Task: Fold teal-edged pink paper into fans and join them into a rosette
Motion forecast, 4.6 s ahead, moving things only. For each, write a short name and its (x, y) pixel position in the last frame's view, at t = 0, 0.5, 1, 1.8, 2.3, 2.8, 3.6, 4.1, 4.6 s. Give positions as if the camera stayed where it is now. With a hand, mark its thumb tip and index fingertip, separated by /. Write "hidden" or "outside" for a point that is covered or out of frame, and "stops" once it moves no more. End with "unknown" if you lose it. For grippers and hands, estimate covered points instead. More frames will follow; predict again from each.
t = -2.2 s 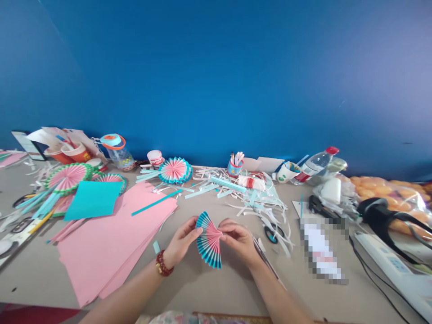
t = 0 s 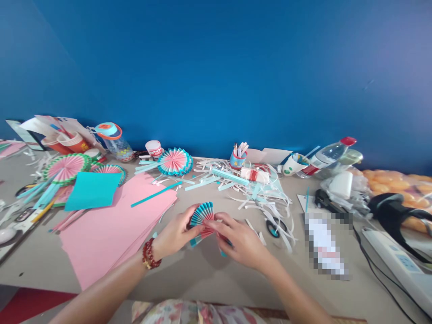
teal-edged pink pleated paper fan: (205, 222) (205, 222) (210, 224) (207, 229) (207, 236) (210, 227) stops
left hand: (204, 224)/(206, 206) (201, 226)/(201, 200) (200, 227)/(200, 196) (198, 225)/(200, 203) (209, 236)/(214, 222) (205, 230)/(206, 232) (202, 231)/(206, 233) (202, 229)/(198, 221) (201, 232)/(205, 225)
right hand: (224, 237)/(207, 224) (223, 236)/(206, 221) (219, 232)/(211, 217) (215, 230)/(217, 233) (212, 232)/(213, 231) (214, 228)/(216, 230) (213, 228)/(217, 232) (223, 229)/(222, 233) (219, 231)/(213, 230)

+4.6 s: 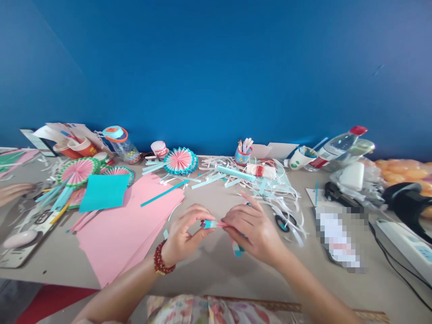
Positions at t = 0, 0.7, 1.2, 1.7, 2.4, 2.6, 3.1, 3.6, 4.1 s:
teal-edged pink pleated paper fan: (217, 224) (219, 223) (217, 219) (216, 221) (213, 225) (215, 221) (219, 226) (227, 228) (231, 218)
left hand: (211, 227)/(214, 220) (207, 221)/(210, 219) (205, 215)/(206, 213) (205, 215)/(206, 214) (203, 227)/(204, 212) (217, 231)/(220, 212) (213, 222)/(217, 232) (215, 223)/(217, 230) (209, 222)/(216, 226)
right hand: (228, 226)/(223, 226) (225, 230)/(222, 225) (224, 227)/(223, 223) (223, 231)/(221, 228) (225, 227)/(223, 233) (224, 221)/(225, 228) (222, 225)/(225, 230) (231, 229)/(232, 227) (236, 235)/(244, 216)

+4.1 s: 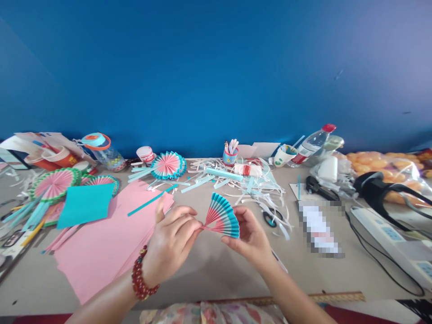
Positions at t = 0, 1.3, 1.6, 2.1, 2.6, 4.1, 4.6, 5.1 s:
teal-edged pink pleated paper fan: (217, 220) (222, 230) (222, 234) (222, 238) (222, 236) (235, 240) (230, 233) (212, 223)
left hand: (196, 226)/(203, 229) (203, 233)/(208, 239) (201, 235)/(206, 242) (208, 238)/(212, 236) (210, 238)/(212, 246) (219, 246)/(219, 240) (209, 232)/(213, 238) (205, 221)/(209, 225)
right hand: (223, 237)/(230, 216) (210, 244)/(208, 218) (212, 235)/(212, 237) (214, 237)/(211, 236) (224, 245)/(223, 235) (226, 241)/(230, 240) (228, 244)/(225, 221) (215, 226)/(208, 219)

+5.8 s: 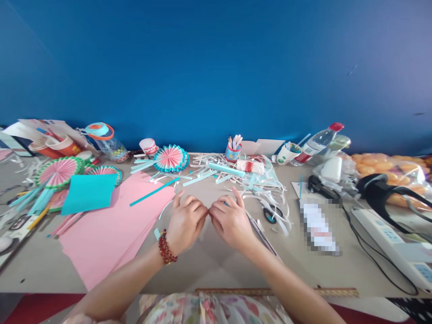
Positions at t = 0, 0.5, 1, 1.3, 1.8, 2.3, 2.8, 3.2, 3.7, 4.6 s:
left hand: (205, 212)/(208, 216) (205, 210)/(204, 216) (207, 209)/(207, 214) (206, 209)/(205, 214) (204, 206)/(204, 211) (203, 207)/(202, 210) (203, 208)/(202, 209) (203, 208)/(203, 208) (204, 209)/(204, 205) (192, 202)/(194, 198)
right hand: (213, 212)/(212, 217) (210, 211)/(211, 216) (214, 209)/(213, 214) (214, 210)/(213, 214) (209, 207)/(210, 210) (209, 208)/(209, 209) (207, 210)/(208, 208) (207, 211)/(207, 208) (207, 214)/(204, 202) (274, 165)/(268, 164)

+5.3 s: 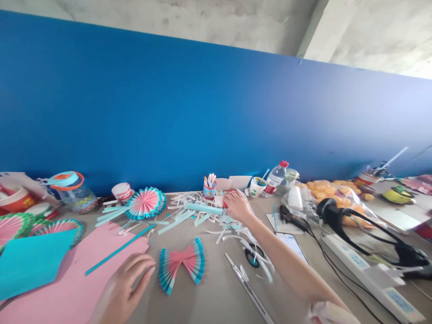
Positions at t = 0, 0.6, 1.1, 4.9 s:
white card spool of red thread: (224, 201) (242, 190) (259, 195) hidden
left hand: (150, 270)/(155, 265) (154, 275)/(158, 275) (152, 283)/(155, 287) (241, 187)/(237, 186)
right hand: (228, 207)/(224, 202) (245, 183)/(246, 188) (252, 183)/(255, 186) unknown

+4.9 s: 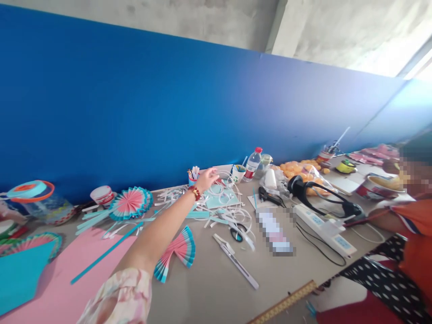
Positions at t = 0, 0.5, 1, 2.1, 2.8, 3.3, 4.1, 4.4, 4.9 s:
white card spool of red thread: hidden hidden (264, 211) (249, 211) stops
left hand: (222, 174)/(219, 173) (267, 210)/(277, 222) (83, 307)/(98, 313) (172, 276)/(171, 292) (180, 282)/(183, 296) (183, 286)/(177, 288) (172, 251)/(171, 235) (172, 250)/(173, 240) (171, 248)/(173, 249)

